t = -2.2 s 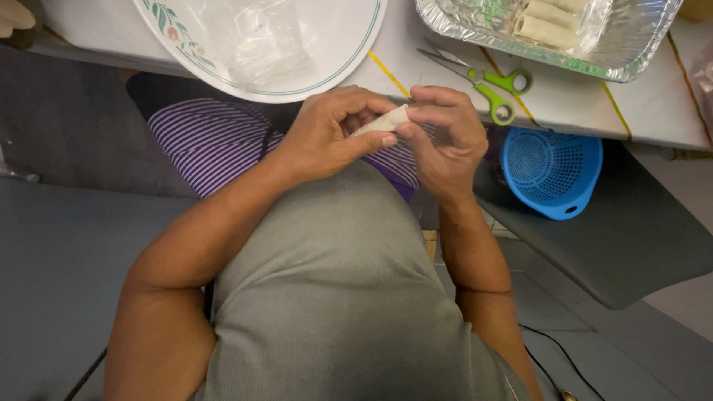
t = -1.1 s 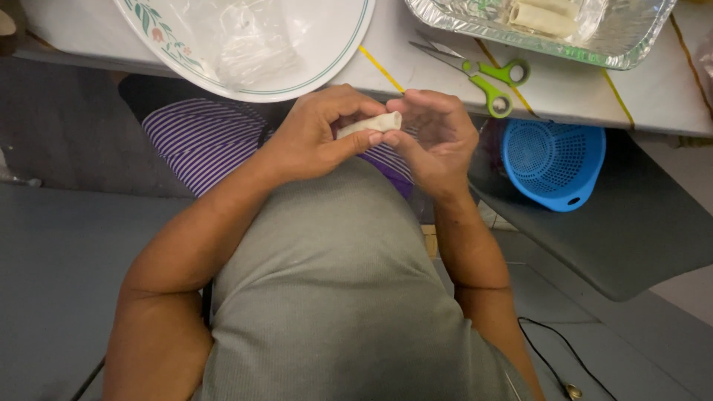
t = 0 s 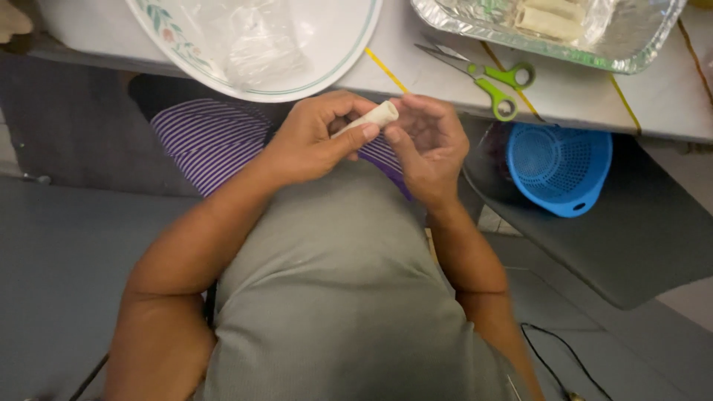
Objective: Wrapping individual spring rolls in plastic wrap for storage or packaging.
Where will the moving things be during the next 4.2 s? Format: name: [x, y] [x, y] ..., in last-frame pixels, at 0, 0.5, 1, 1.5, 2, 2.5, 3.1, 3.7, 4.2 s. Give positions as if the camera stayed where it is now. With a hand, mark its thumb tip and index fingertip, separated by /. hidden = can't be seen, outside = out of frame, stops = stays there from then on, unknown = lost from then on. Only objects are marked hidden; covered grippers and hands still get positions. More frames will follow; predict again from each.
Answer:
pale spring roll: [369, 120] [363, 110] [333, 118] [318, 122] [318, 134] [290, 119] [289, 122] [298, 127] [304, 131]
clear plastic wrap bag: [263, 47] [263, 47] [263, 47] [263, 47] [263, 47] [263, 50] [261, 57] [261, 59] [264, 63]
left hand: [379, 128]/[386, 118] [369, 117]/[367, 96] [338, 115]/[326, 96] [325, 139]/[309, 112] [242, 96]/[219, 81] [237, 89]/[231, 86] [224, 84]/[223, 90] [234, 88]/[232, 92] [255, 119]/[240, 91]
right hand: [387, 128]/[408, 97] [361, 154]/[385, 104] [334, 161]/[356, 105] [325, 150]/[334, 107] [325, 159]/[329, 131] [295, 143]/[298, 116] [293, 146]/[297, 121] [305, 150]/[305, 125] [312, 154]/[311, 129]

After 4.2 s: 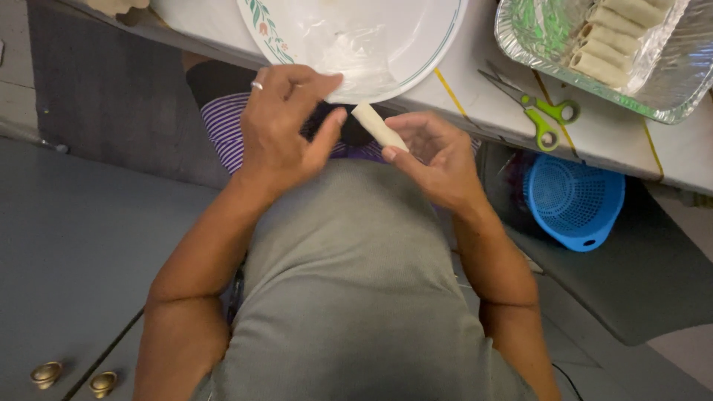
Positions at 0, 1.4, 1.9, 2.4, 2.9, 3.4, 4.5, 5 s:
pale spring roll: [380, 128] [383, 112] [402, 115] [388, 131] [385, 123] [388, 117] [380, 93] [386, 64]
clear plastic wrap bag: [350, 58] [350, 58] [350, 58] [361, 62] [376, 69] [371, 76] [372, 67] [368, 45]
left hand: [344, 110]/[339, 82] [386, 133]/[374, 116] [403, 149]/[390, 123] [347, 82]/[342, 80] [351, 81]/[349, 87] [357, 101]/[356, 103] [376, 95]/[388, 95] [376, 81]/[380, 81]
right hand: [384, 151]/[386, 127] [368, 173]/[411, 114] [397, 149]/[417, 116] [390, 162]/[399, 136] [387, 157]/[395, 130] [387, 146]/[396, 121] [378, 128]/[393, 81] [392, 98]/[411, 67]

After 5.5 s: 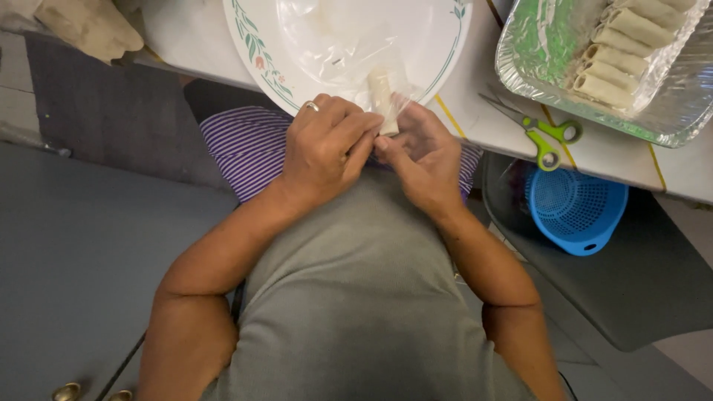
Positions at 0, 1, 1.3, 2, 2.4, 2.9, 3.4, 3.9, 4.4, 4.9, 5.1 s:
pale spring roll: [383, 102] [377, 101] [365, 97] [349, 95] [366, 89] [365, 92] [357, 65] [353, 53] [339, 37] stops
clear plastic wrap bag: [370, 85] [366, 93] [362, 95] [364, 103] [369, 106] [369, 100] [367, 69] [363, 53] [347, 44] stops
left hand: [374, 123]/[378, 121] [383, 151]/[387, 147] [382, 151]/[385, 149] [371, 146]/[383, 152] [346, 102]/[337, 80] [330, 63]/[324, 61] [311, 49]/[307, 50] [304, 26]/[299, 9] [293, 4]/[287, 3] [287, 27]/[314, 25] [283, 30]/[314, 23]
right hand: [377, 137]/[393, 100] [384, 134]/[388, 111] [374, 127]/[398, 109] [363, 113]/[388, 81] [375, 112]/[400, 92] [392, 121]/[397, 98] [416, 58]/[411, 58] [397, 51]/[430, 48] [383, 73]/[371, 73] [380, 78]/[376, 56] [382, 84]/[372, 55]

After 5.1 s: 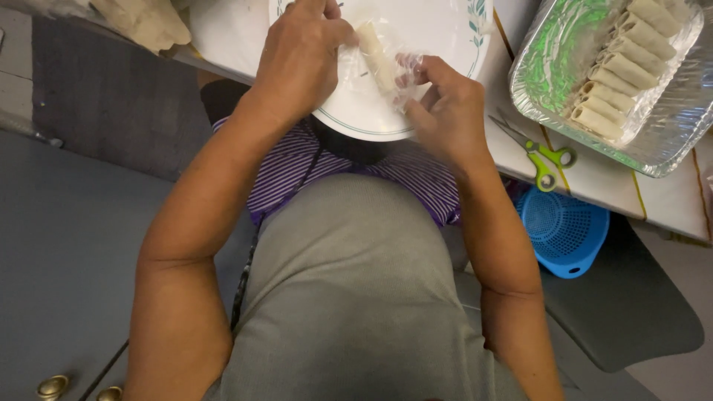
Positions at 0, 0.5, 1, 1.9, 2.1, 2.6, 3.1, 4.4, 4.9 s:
clear plastic wrap bag: [378, 62] [379, 66] [378, 67] [377, 61] [373, 63] [373, 66] [367, 66] stops
left hand: [324, 42]/[353, 38] [328, 44]/[358, 26] [321, 38]/[355, 14] [331, 36]/outside [365, 105]/[345, 74] [401, 130]/[393, 105] [397, 123]/[396, 107] [391, 128]/[393, 131] [380, 107]/[386, 106]
right hand: [410, 98]/[405, 72] [401, 103]/[409, 88] [393, 102]/[408, 82] [376, 87]/[414, 33] [382, 95]/[411, 39] [399, 92]/[407, 36] [394, 95]/[396, 32] [349, 93]/[372, 35] [376, 84]/[382, 31]

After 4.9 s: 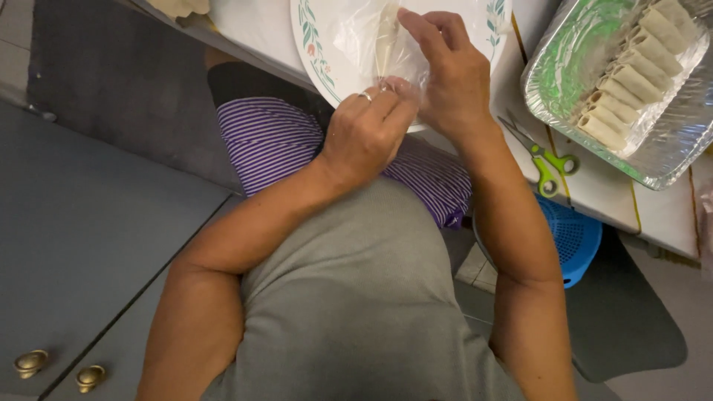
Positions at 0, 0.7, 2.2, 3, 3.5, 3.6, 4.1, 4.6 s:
pale spring roll: [385, 40] [376, 32] [388, 40] [385, 36] [381, 37] [381, 36] [379, 32] [371, 47]
clear plastic wrap bag: [385, 51] [381, 53] [406, 57] [403, 50] [396, 54] [396, 52] [389, 52] [382, 54]
left hand: [398, 91]/[403, 91] [411, 121]/[410, 127] [372, 9]/outside outside/[353, 8] [358, 17]/[346, 17] [357, 15]/[343, 17] [358, 22]/[348, 2] [347, 28]/outside
right hand: [393, 71]/[404, 15] [355, 69]/outside [429, 47]/[437, 28] [392, 70]/[420, 19] [371, 75]/[415, 21] [371, 76]/[415, 27] [374, 61]/[414, 46] [422, 61]/[416, 59]

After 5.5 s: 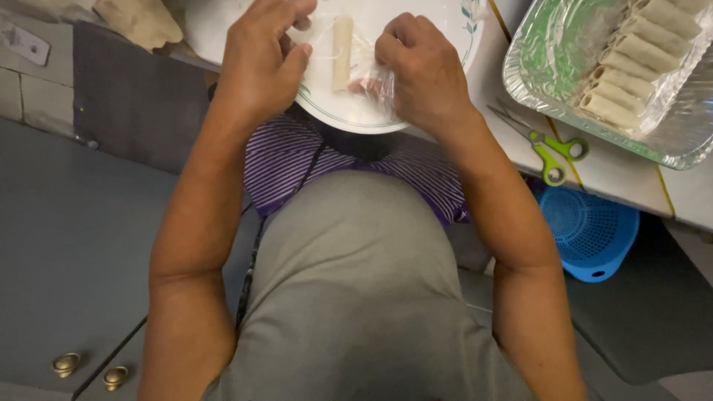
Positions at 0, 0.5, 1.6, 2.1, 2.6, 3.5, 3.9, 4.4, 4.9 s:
pale spring roll: [342, 53] [343, 55] [364, 69] [357, 70] [362, 66] [362, 55] [367, 51] [363, 56] [365, 59]
clear plastic wrap bag: [352, 60] [353, 66] [365, 72] [357, 73] [359, 64] [361, 66] [363, 66] [373, 72] [383, 70]
left hand: [304, 47]/[311, 7] [297, 41]/[319, 9] [396, 144]/[379, 129] [376, 148]/[359, 125] [386, 133]/[380, 111] [366, 138]/[376, 139] [371, 143]/[378, 142] [338, 43]/[332, 12] [332, 42]/[336, 22]
right hand: [353, 77]/[391, 58] [346, 92]/[392, 63] [376, 78]/[411, 105] [358, 84]/[386, 83] [366, 77]/[386, 84] [343, 76]/[385, 75] [347, 69]/[388, 81] [369, 77]/[396, 92] [412, 62]/[416, 73]

